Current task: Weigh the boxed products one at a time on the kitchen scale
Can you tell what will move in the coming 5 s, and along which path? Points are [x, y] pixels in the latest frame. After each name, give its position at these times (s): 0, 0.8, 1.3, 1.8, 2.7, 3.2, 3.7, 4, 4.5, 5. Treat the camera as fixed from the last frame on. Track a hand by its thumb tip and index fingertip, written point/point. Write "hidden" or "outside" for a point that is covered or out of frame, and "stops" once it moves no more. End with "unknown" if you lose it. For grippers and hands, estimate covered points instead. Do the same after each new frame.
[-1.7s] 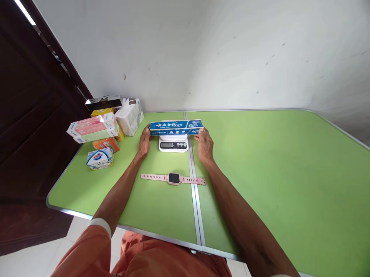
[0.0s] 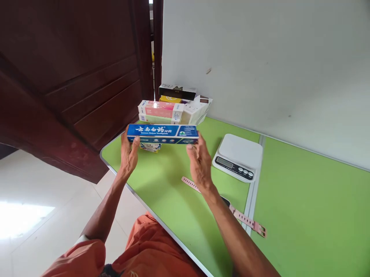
blue toothpaste box: [162, 134] [154, 134] [153, 132] [152, 132] [252, 138] [253, 146] stops
left hand: [138, 136]/[134, 124] [134, 128]/[132, 123] [128, 138]/[129, 134] [126, 124]/[125, 122] [223, 132]/[215, 115] [224, 134]/[221, 128] [209, 127]/[209, 127] [211, 128]/[215, 129] stops
right hand: [189, 144]/[192, 129] [167, 147]/[176, 132] [172, 165]/[174, 154] [171, 139]/[176, 130] [287, 156]/[297, 138] [278, 158]/[288, 147] [301, 167]/[290, 156] [303, 167]/[283, 156] [305, 167]/[281, 156] [307, 167]/[274, 157]

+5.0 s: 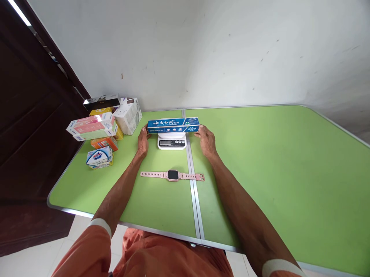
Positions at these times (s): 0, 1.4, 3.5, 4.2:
blue toothpaste box: [173, 125] [173, 122] [276, 109] [276, 109]
left hand: [142, 125]/[150, 122] [159, 130]/[153, 122] [245, 169]/[243, 159] [100, 162]/[97, 158]
right hand: [201, 124]/[190, 125] [191, 126]/[192, 117] [243, 133]/[245, 132] [118, 163]/[119, 154]

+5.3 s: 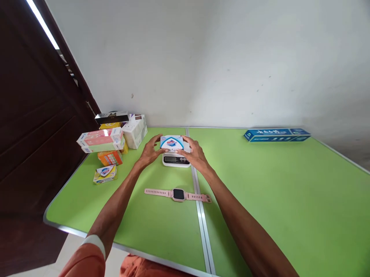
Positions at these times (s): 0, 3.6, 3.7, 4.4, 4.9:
white and blue soap box: [172, 143] [176, 143] [176, 143] [175, 141] [214, 141]
left hand: [170, 150]/[164, 135] [157, 136]/[162, 136] [160, 137]/[162, 135] [173, 146]/[169, 136] [209, 147]/[205, 135]

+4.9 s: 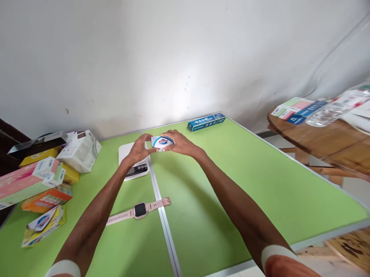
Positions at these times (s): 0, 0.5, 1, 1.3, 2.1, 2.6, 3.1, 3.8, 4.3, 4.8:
white and blue soap box: [162, 142] [211, 142] [214, 130] [212, 130] hidden hidden [214, 129] stops
yellow and white soap box: [44, 225] [44, 225] [44, 225] [44, 225] [44, 225] [50, 223] [87, 199] [132, 152] stops
left hand: [159, 150]/[154, 139] [204, 150]/[201, 140] [206, 151]/[204, 141] [216, 154]/[215, 144] [89, 204]/[85, 190] [49, 239]/[42, 218] [85, 212]/[79, 195] [131, 158]/[125, 147] [107, 152]/[115, 149] [109, 153]/[117, 149]
right hand: [162, 150]/[159, 139] [213, 148]/[206, 138] [218, 135]/[212, 126] [221, 132]/[212, 127] [128, 176]/[119, 167] [67, 227]/[59, 210] [99, 205]/[96, 187] [134, 158]/[137, 144] [148, 144]/[142, 143] [146, 147]/[141, 148]

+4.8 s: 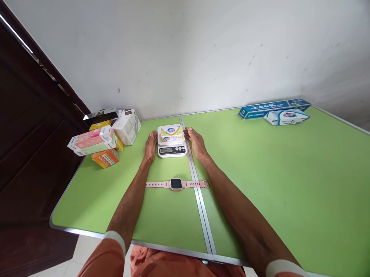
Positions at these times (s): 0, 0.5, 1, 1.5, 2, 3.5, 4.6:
yellow and white soap box: [172, 134] [172, 134] [172, 134] [172, 134] [173, 132] [291, 110] hidden
left hand: [150, 129]/[156, 129] [149, 130]/[156, 129] [150, 129]/[156, 129] [157, 131]/[155, 128] [172, 140]/[163, 127] [263, 141]/[265, 134] [163, 154]/[164, 158]
right hand: [189, 128]/[180, 130] [189, 127]/[181, 130] [189, 127]/[180, 130] [187, 128]/[181, 127] [172, 137]/[175, 123] [302, 117]/[288, 104] [168, 142]/[170, 146]

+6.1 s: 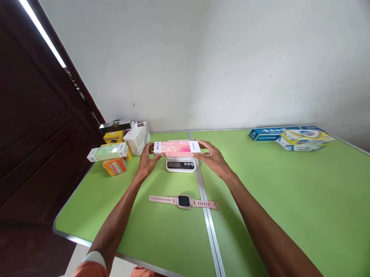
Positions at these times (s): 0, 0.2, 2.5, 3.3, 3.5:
pink and white toothpaste box: [176, 148] [181, 150] [181, 148] [180, 148] [186, 145]
left hand: [165, 153]/[156, 144] [171, 153]/[163, 145] [157, 145]/[163, 144] [170, 151]/[163, 144] [177, 150]/[167, 143]

